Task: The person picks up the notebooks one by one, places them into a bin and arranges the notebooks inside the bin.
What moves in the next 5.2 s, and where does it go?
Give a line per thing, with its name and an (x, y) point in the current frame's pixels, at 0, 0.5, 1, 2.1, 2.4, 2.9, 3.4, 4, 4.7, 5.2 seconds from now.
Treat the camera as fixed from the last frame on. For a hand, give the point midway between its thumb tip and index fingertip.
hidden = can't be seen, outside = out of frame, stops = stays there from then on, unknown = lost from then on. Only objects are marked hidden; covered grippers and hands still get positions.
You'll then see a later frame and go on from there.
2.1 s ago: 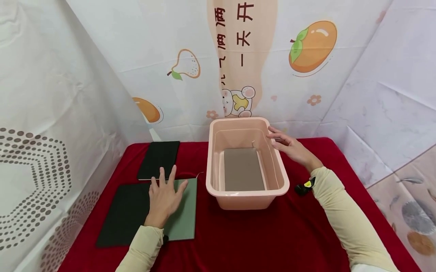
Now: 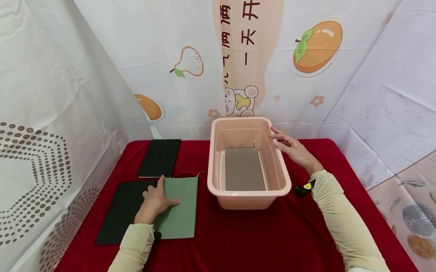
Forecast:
green notebook: (177, 207) (177, 206) (177, 205) (177, 204) (176, 203) (176, 202) (171, 197) (169, 190) (167, 178) (167, 172)
left hand: (167, 190) (166, 190) (167, 188) (165, 184) (164, 183) (162, 181) (157, 177) (151, 170) (147, 157) (147, 150)

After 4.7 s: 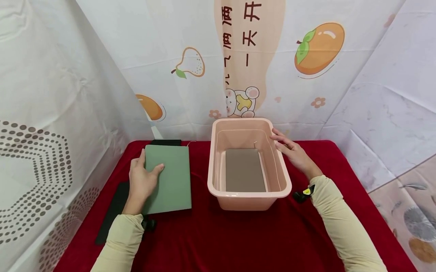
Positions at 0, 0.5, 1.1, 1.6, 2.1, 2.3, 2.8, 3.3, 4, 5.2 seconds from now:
green notebook: (167, 178) (168, 172) (169, 165) (169, 158) (170, 152) (172, 150) (176, 148) (181, 144) (197, 138) (216, 132)
left hand: (147, 157) (147, 150) (148, 142) (147, 135) (149, 127) (151, 124) (157, 123) (161, 118) (179, 112) (197, 106)

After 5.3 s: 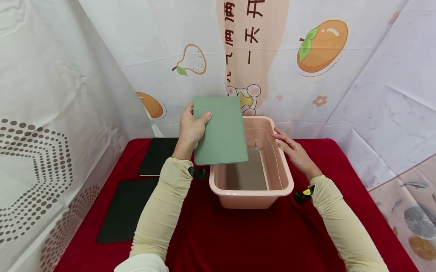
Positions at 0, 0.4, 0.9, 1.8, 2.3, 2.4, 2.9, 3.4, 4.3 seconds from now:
green notebook: (219, 130) (224, 131) (229, 131) (238, 133) (241, 136) (242, 136) (247, 136) (250, 138) (249, 145)
left hand: (201, 104) (204, 106) (211, 108) (220, 110) (223, 112) (224, 112) (229, 113) (230, 114) (232, 120)

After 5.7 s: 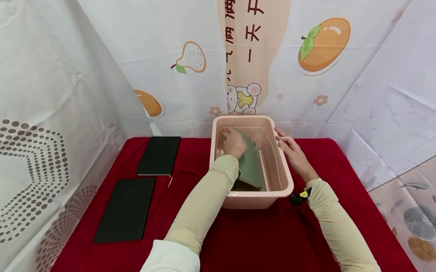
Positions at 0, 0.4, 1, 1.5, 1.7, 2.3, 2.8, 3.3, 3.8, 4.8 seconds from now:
left hand: (235, 135) (237, 139) (238, 141) (238, 140) (238, 140) (235, 141) (234, 138) (243, 131) (247, 126) (260, 118)

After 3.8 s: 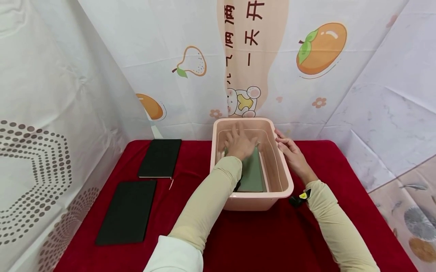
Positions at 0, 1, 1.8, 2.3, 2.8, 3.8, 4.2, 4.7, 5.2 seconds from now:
left hand: (247, 128) (259, 121) (260, 116) (256, 110) (244, 109) (223, 112) unknown

